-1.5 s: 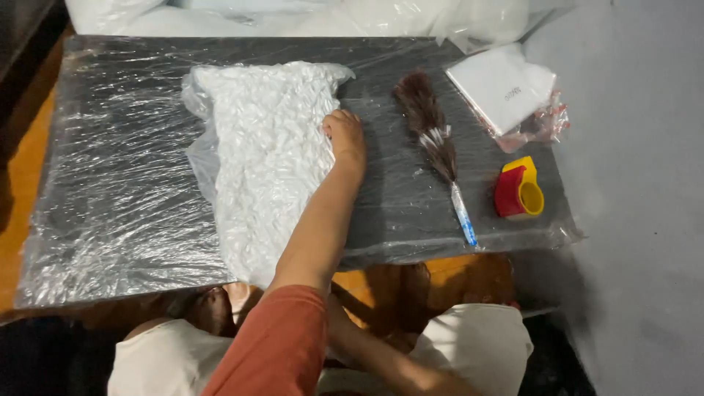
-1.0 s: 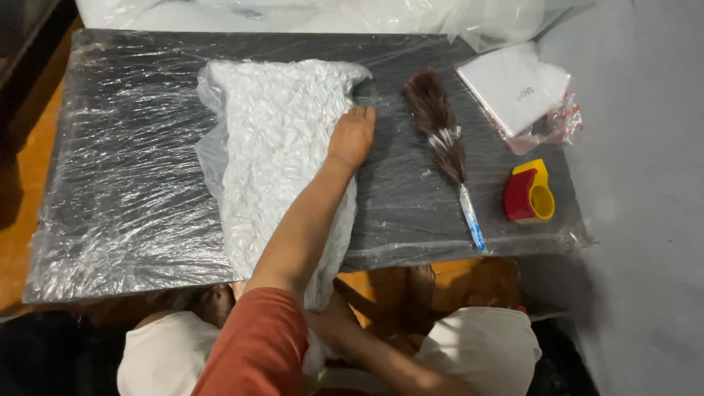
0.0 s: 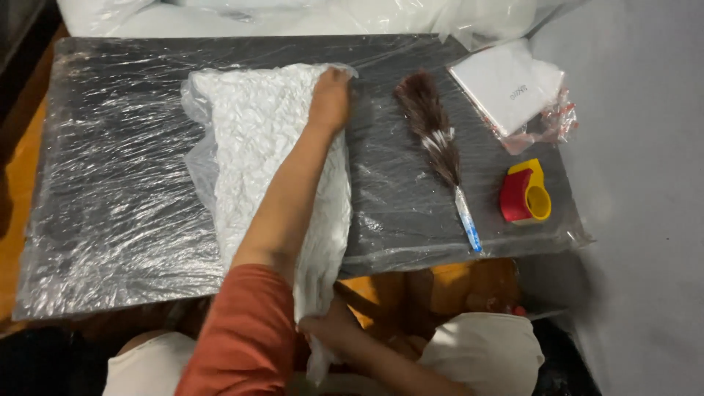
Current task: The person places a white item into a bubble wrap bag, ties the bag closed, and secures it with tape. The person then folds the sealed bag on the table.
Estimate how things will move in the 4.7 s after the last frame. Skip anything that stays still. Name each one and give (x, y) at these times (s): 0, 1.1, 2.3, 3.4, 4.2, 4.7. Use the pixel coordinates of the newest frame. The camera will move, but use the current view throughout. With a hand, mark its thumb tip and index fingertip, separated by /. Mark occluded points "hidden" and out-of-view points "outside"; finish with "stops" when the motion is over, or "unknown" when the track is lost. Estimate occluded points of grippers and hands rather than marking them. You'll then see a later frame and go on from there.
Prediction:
white pillow in clear plastic bag: (267, 165) (283, 177) (286, 205) (297, 183) (283, 198) (280, 195)
left hand: (353, 91)/(350, 78) (382, 210)/(358, 188) (321, 155)/(288, 120) (317, 101)/(310, 76) (329, 196)/(293, 154) (329, 191)/(296, 148)
right hand: (301, 328)/(306, 305) (302, 323)/(303, 323) (314, 332)/(319, 341) (318, 329)/(325, 329) (317, 332)/(324, 336) (317, 333)/(326, 344)

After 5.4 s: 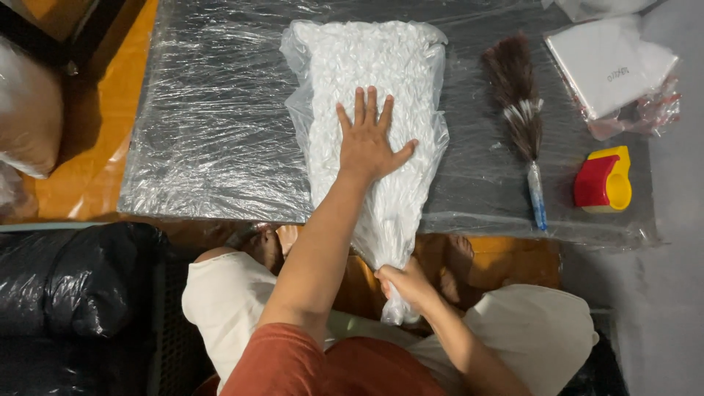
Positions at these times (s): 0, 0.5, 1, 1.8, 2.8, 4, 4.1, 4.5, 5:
left hand: (418, 142)/(390, 98) (418, 142)/(390, 99) (416, 142)/(390, 98) (293, 145)/(296, 150) (408, 140)/(373, 104) unknown
right hand: (377, 273)/(385, 289) (377, 274)/(383, 287) (376, 272)/(383, 285) (377, 268)/(381, 266) (379, 273)/(381, 273) (374, 272)/(384, 284) stops

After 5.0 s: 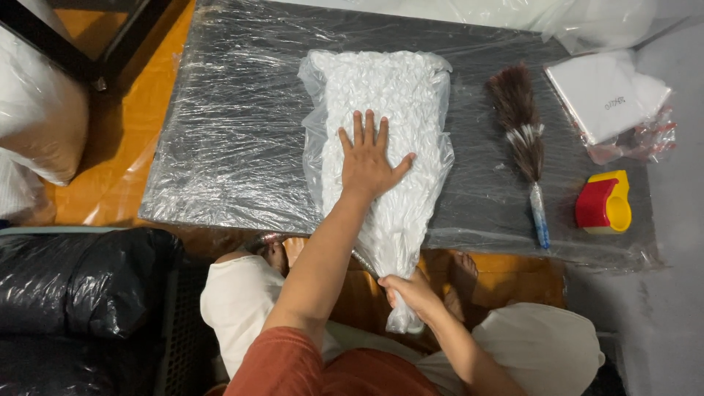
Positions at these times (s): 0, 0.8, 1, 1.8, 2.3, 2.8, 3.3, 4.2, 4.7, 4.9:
white pillow in clear plastic bag: (378, 158) (378, 159) (379, 158) (379, 159) (379, 158) (378, 156) (383, 154) (382, 141) stops
vacuum hose with gray nozzle: (368, 270) (369, 270) (370, 269) (369, 269) (369, 268) (369, 269) (384, 295) (402, 320) (394, 321) (393, 323)
left hand: (417, 155)/(385, 122) (416, 154)/(385, 122) (416, 154)/(386, 122) (416, 154)/(385, 121) (415, 155)/(385, 122) (415, 156)/(389, 122) (347, 187)/(329, 203) (394, 211)/(366, 212) (392, 249)/(384, 246) (384, 261)/(390, 250)
right hand: (382, 282)/(390, 291) (382, 281)/(389, 288) (382, 281)/(389, 288) (382, 282)/(391, 288) (381, 281)/(391, 293) (382, 280)/(390, 289) (388, 273)/(394, 275) (378, 261)/(387, 266) (371, 251)/(375, 248) (371, 251)/(376, 248)

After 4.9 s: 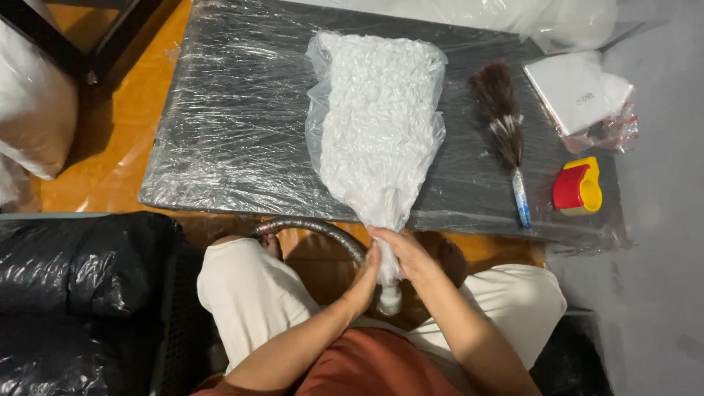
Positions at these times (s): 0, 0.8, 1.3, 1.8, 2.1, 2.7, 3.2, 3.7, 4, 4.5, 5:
white pillow in clear plastic bag: (377, 126) (374, 119) (373, 115) (373, 114) (373, 114) (376, 113) (396, 94) (397, 106) stops
vacuum hose with gray nozzle: (389, 297) (373, 264) (372, 257) (371, 260) (372, 262) (374, 268) (379, 270) (355, 284) (374, 261) (387, 236) (429, 261)
left hand: (381, 235)/(385, 230) (386, 254)/(370, 247) (387, 264)/(376, 268) (388, 270)/(375, 277) (385, 272)/(371, 277) (386, 281)/(371, 281) (389, 296)/(376, 292) (334, 273)/(320, 279) (358, 238)/(353, 245) (375, 223)/(377, 217) (314, 270)/(328, 264)
right hand: (367, 230)/(371, 230) (361, 196)/(362, 207) (361, 183)/(362, 193) (369, 175)/(366, 189) (368, 175)/(369, 191) (373, 185)/(369, 194) (433, 147)/(443, 158) (420, 185)/(424, 172) (414, 193)/(426, 194) (409, 206)/(422, 210) (420, 204)/(431, 210)

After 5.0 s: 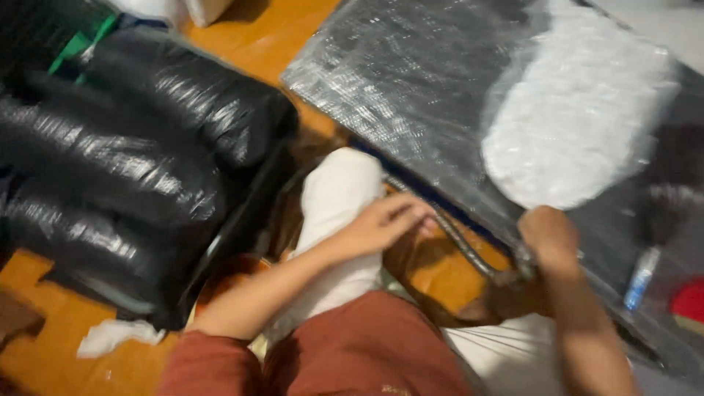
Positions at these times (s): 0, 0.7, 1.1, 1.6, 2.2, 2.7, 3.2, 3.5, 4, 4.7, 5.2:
white pillow in clear plastic bag: (577, 110) (531, 141) (538, 136) (549, 123) (583, 112) (582, 121) (611, 92) (644, 68) (586, 113) (594, 114) (600, 64)
left hand: (428, 216)/(440, 219) (234, 362)/(231, 366) (244, 350)/(224, 352) (243, 349)/(227, 354) (310, 184)/(310, 188) (535, 134)/(483, 140) (603, 113)/(562, 97) (624, 197)/(687, 119) (564, 234)/(599, 202) (566, 135)/(518, 124) (616, 180)/(670, 122)
right hand: (532, 219)/(536, 231) (527, 214)/(542, 225) (528, 214)/(541, 225) (526, 214)/(538, 223) (529, 218)/(531, 227) (549, 231)/(544, 235) (555, 218)/(549, 219) (526, 206)/(527, 208) (510, 228)/(503, 232) (533, 224)/(526, 224) (524, 198)/(517, 191)

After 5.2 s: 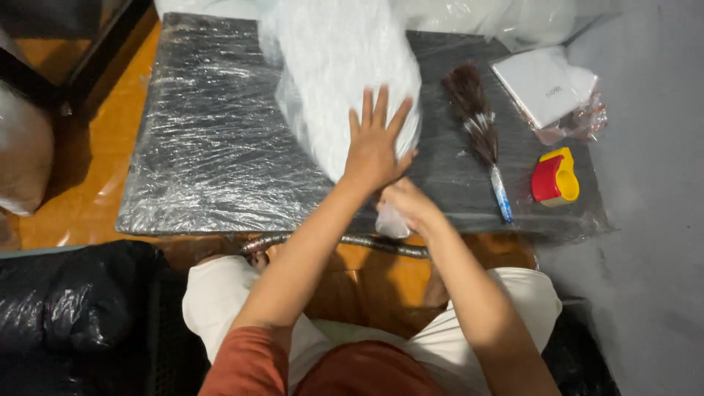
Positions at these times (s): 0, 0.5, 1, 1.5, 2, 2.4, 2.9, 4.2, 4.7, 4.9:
white pillow in clear plastic bag: (347, 82) (352, 121) (349, 126) (350, 118) (347, 119) (350, 123) stops
left hand: (413, 154)/(409, 99) (399, 190)/(407, 160) (362, 217)/(360, 221) (364, 204)/(358, 209) (372, 210)/(370, 209) (382, 221)/(376, 215) (379, 223)/(374, 215) (382, 224)/(374, 221) (373, 227)/(368, 225) (377, 227)/(369, 223)
right hand: (380, 197)/(374, 194) (366, 217)/(378, 223) (370, 214)/(376, 212) (369, 216)/(375, 216) (368, 220)/(370, 214) (379, 233)/(381, 216) (387, 231)/(381, 224) (375, 249)/(379, 233) (359, 270)/(362, 247) (362, 277)/(365, 264)

